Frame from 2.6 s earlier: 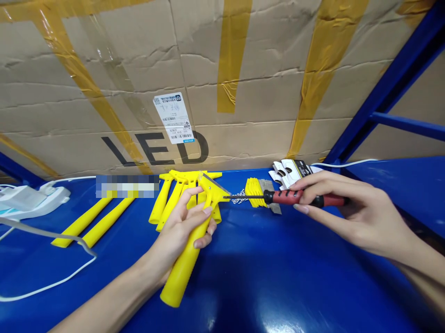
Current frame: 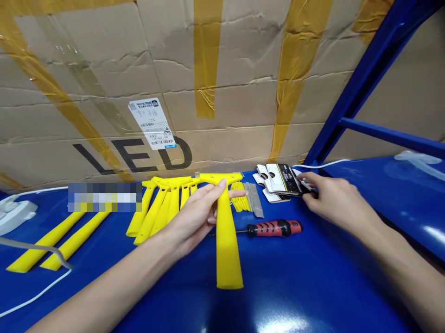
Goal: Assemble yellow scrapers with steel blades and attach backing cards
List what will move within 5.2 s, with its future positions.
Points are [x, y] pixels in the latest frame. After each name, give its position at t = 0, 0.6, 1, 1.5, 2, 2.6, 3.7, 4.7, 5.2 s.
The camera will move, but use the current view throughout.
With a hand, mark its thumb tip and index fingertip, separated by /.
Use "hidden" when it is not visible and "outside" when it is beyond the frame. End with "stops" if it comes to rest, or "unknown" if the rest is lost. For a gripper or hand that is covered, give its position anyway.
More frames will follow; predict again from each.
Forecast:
yellow scraper: [226, 227] [194, 193] [174, 191] [182, 192] [186, 189] [193, 189] [180, 200] [69, 218] [91, 216]
black and white backing card: [286, 179] [257, 189] [234, 189] [229, 203] [225, 206] [224, 207] [203, 151] [111, 186] [116, 194]
left hand: [234, 180]/[234, 191] [189, 177]/[190, 182] [164, 181]/[163, 182] [178, 181]/[175, 181] [182, 179]/[181, 175] [191, 184]/[191, 176] [166, 181]/[188, 180] [56, 217]/[63, 221] [76, 219]/[79, 218]
right hand: [309, 191]/[298, 178] [260, 179]/[265, 184] [239, 174]/[244, 197] [231, 188]/[242, 189] [226, 202]/[227, 185] [223, 215]/[222, 190] [189, 152]/[189, 145] [96, 181]/[103, 182] [106, 188]/[113, 185]

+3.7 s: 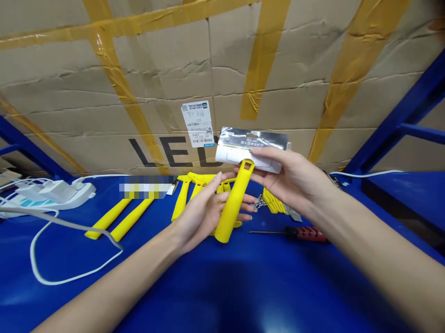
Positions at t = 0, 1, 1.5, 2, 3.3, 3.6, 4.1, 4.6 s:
yellow scraper: [236, 192] [127, 200] [141, 201] hidden [123, 212] stops
black and white backing card: [252, 150] [157, 176] [158, 184] hidden [141, 184] stops
yellow scraper: [181, 197] [181, 197] [181, 197] [181, 197] [180, 203] [176, 199] [223, 174] [240, 188]
left hand: [223, 174]/[238, 175] [119, 197]/[120, 202] [131, 201]/[131, 201] unknown
right hand: [249, 149]/[249, 142] [145, 171]/[149, 173] [150, 178]/[155, 176] [178, 180]/[175, 182] [232, 200]/[228, 201] [227, 194]/[224, 196] [253, 174]/[250, 169] [298, 197]/[289, 193]

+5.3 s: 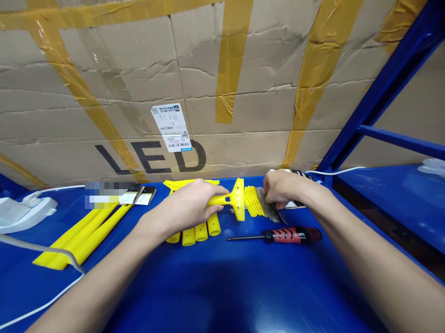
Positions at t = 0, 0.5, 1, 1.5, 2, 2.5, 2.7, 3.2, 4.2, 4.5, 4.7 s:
yellow scraper: [220, 200] [213, 197] [204, 194] [206, 199] stops
steel blade: [270, 205] [252, 187] [240, 189] [232, 199] stops
yellow clamp plate: hidden hidden hidden hidden hidden hidden hidden hidden [259, 198] [262, 195] [249, 174]
left hand: [223, 206]/[228, 193] [215, 204]/[220, 190] [205, 200]/[210, 187] [206, 206]/[214, 192] [207, 205]/[211, 195] stops
right hand: [274, 203]/[265, 197] [255, 190]/[249, 180] [231, 185]/[233, 176] [225, 193]/[224, 182] [224, 189]/[223, 171] [259, 191]/[256, 183] [267, 198]/[256, 190] [263, 200]/[253, 190] [265, 201]/[254, 195] [263, 194]/[261, 191] [251, 181]/[249, 166]

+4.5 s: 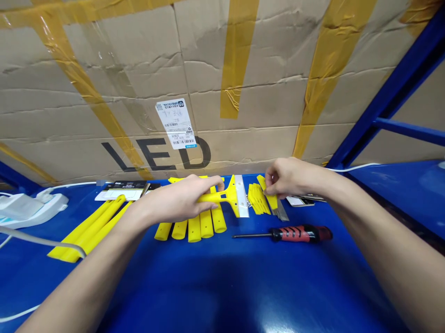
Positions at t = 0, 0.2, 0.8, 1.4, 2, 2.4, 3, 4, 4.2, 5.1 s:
yellow scraper: [214, 196] [211, 196] [208, 193] [210, 191] [212, 190] [211, 191] [208, 190] [202, 196] [197, 193] [197, 194]
steel blade: [241, 196] [239, 196] [232, 192] [237, 198] [240, 191] [236, 190] [235, 189] [228, 202] [221, 198] [219, 199]
yellow clamp plate: [268, 192] [255, 171] [245, 189] [235, 188] [232, 189] [228, 191] [227, 189] [221, 201] [213, 197] [213, 199]
left hand: [215, 205]/[220, 194] [214, 204]/[218, 193] [208, 200]/[214, 190] [216, 198]/[218, 188] [230, 193]/[223, 197] [226, 191]/[212, 200] [223, 189]/[206, 198] [218, 200]/[200, 209] [212, 197]/[193, 204] [210, 198]/[192, 205]
right hand: [270, 192]/[267, 188] [257, 178]/[255, 163] [238, 179]/[242, 172] [224, 186]/[233, 183] [223, 184]/[231, 186] [228, 193]/[230, 191] [231, 190]/[237, 196] [252, 206]/[249, 209] [249, 204]/[245, 207] [243, 209]/[243, 213]

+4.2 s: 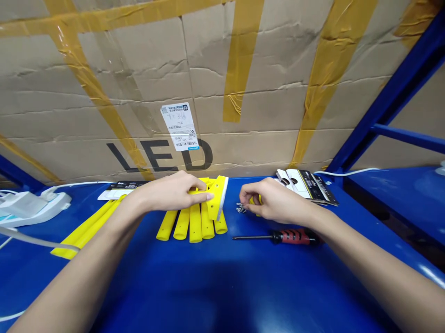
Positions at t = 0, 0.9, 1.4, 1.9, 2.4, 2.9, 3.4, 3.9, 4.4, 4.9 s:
steel blade: [222, 199] [221, 200] [225, 206] [225, 209] [223, 201] [223, 201] [223, 201] [227, 190] stops
right hand: [250, 205]/[246, 208] [245, 211]/[244, 214] [237, 195]/[244, 200] [235, 200]/[232, 204] [244, 207]/[245, 211] [241, 210]/[242, 213] [244, 211]/[244, 216] [226, 205]/[230, 216] [228, 213]/[232, 219] [237, 207]/[233, 213]

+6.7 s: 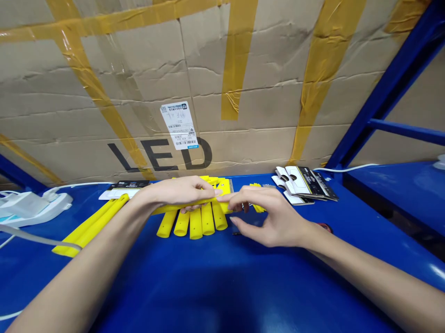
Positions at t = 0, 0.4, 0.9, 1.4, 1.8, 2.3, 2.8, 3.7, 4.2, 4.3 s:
yellow scraper: [202, 199] [212, 194] [221, 195] [222, 193] [207, 207] [202, 206] [196, 213] [196, 216] stops
steel blade: [232, 189] [241, 197] [251, 197] [250, 191] [241, 169] [233, 169] [226, 175] stops
yellow clamp plate: [225, 195] [233, 196] [243, 196] [242, 190] hidden hidden hidden hidden hidden hidden
left hand: [223, 196]/[205, 207] [229, 199]/[209, 204] [207, 207]/[246, 204] [219, 205]/[238, 197] [231, 192]/[228, 178] [224, 191]/[221, 176] [218, 198]/[213, 183] [219, 198]/[216, 184] [220, 200]/[218, 184] [220, 200]/[220, 184]
right hand: [236, 214]/[230, 212] [229, 190]/[236, 199] [235, 193]/[244, 196] [244, 173]/[247, 188] [276, 195]/[276, 191] [261, 198]/[258, 199] [255, 204]/[254, 210] [253, 201]/[248, 201] [237, 191]/[240, 188] [236, 192]/[238, 188]

